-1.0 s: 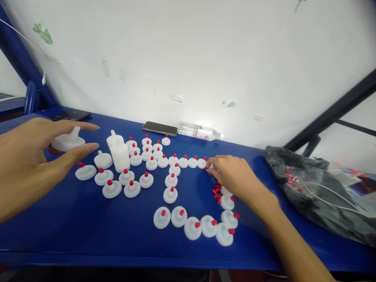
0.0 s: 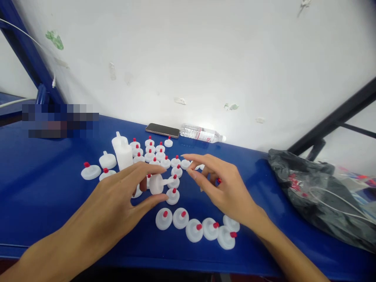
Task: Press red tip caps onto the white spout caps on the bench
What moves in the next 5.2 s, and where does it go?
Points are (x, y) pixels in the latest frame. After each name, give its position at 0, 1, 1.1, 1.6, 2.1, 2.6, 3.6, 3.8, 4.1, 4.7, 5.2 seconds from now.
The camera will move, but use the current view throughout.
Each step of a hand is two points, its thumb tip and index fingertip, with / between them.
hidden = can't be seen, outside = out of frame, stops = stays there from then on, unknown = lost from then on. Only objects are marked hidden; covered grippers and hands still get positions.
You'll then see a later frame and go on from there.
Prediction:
white spout cap: (157, 184) (169, 197) (169, 197) (166, 192) (79, 136) (76, 166) (82, 164) stops
white spout cap: hidden hidden hidden hidden hidden hidden (83, 143) (91, 146) (100, 149) (121, 157) (163, 194)
red tip cap: hidden (184, 191) (184, 191) (179, 198) (94, 132) (76, 160) hidden hidden hidden hidden (72, 154)
left hand: (170, 191)/(166, 170) (168, 196)/(176, 184) (168, 196)/(176, 184) (169, 196)/(176, 183) (87, 133)/(80, 130) (80, 152)/(79, 156) (85, 127)/(92, 130) unknown
right hand: (190, 172)/(180, 166) (185, 188)/(178, 198) (187, 188)/(179, 199) (176, 201)/(180, 201) (194, 181)/(190, 188) (196, 183)/(191, 189) (210, 167)/(207, 169) (218, 179)/(214, 181) (220, 190)/(216, 191) (216, 184)/(207, 190) (186, 185)/(186, 185)

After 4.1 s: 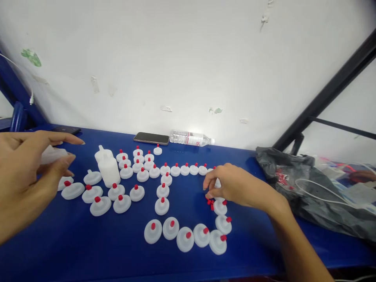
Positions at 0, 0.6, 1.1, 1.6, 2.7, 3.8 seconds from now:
white spout cap: (78, 166) (103, 172) (147, 207) (149, 213) (154, 211) (51, 159)
red tip cap: hidden hidden (168, 193) (157, 200) (163, 203) (67, 152)
right hand: (211, 193)/(206, 195) (207, 189)/(197, 195) (168, 195)/(168, 194) (162, 201)/(156, 204) (173, 194)/(161, 207) (188, 174)/(181, 182)

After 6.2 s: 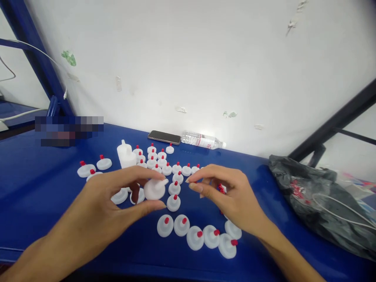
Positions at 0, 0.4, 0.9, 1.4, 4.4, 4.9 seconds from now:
white spout cap: (155, 189) (168, 196) (167, 193) (172, 203) (103, 174) (103, 174)
red tip cap: (188, 182) (191, 189) (190, 190) (188, 199) hidden hidden
left hand: (167, 199)/(160, 178) (175, 207)/(178, 190) (174, 204)/(172, 180) (171, 210)/(181, 187) (114, 147)/(112, 146) (118, 150)/(127, 136)
right hand: (188, 185)/(186, 186) (180, 191)/(180, 193) (180, 190)/(181, 195) (189, 193)/(182, 208) (206, 166)/(210, 177) (206, 167)/(210, 177)

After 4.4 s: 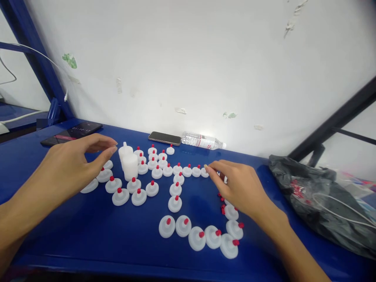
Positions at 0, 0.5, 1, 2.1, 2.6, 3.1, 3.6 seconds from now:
white spout cap: (126, 150) (126, 151) hidden (166, 198) (174, 202) (173, 198) (174, 206)
red tip cap: hidden hidden hidden (199, 184) (191, 201) (187, 195) (186, 204)
left hand: (116, 149)/(114, 148) (120, 152)/(129, 138) unknown
right hand: (208, 167)/(211, 177) (208, 168)/(211, 178) (224, 178)/(221, 181) (193, 186)/(193, 186) (181, 197)/(183, 202) (185, 196)/(181, 199) (192, 201)/(184, 204)

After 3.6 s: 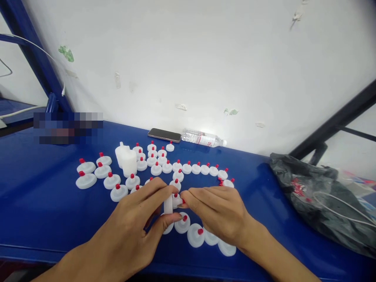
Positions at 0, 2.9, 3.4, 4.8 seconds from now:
white spout cap: (171, 203) (81, 159) stops
white spout cap: hidden (157, 185) (171, 195) (172, 197)
red tip cap: (183, 201) (76, 152) stops
red tip cap: hidden (194, 180) (183, 190) (188, 195)
left hand: (175, 207)/(180, 193) (164, 189)/(166, 174) (165, 200)/(181, 189) (178, 209)/(179, 184)
right hand: (190, 198)/(182, 201) (194, 177)/(196, 182) (182, 196)/(185, 196) (181, 201)/(184, 199)

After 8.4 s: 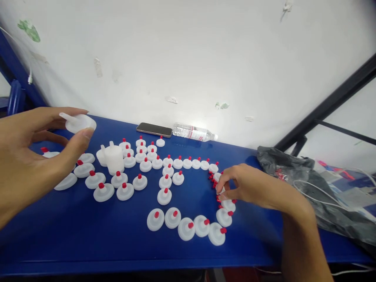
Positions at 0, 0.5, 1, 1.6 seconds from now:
white spout cap: hidden hidden (136, 183) (160, 196)
right hand: (225, 196)/(218, 200) (227, 198)/(220, 206) (200, 165)/(192, 162) (172, 191)/(170, 191)

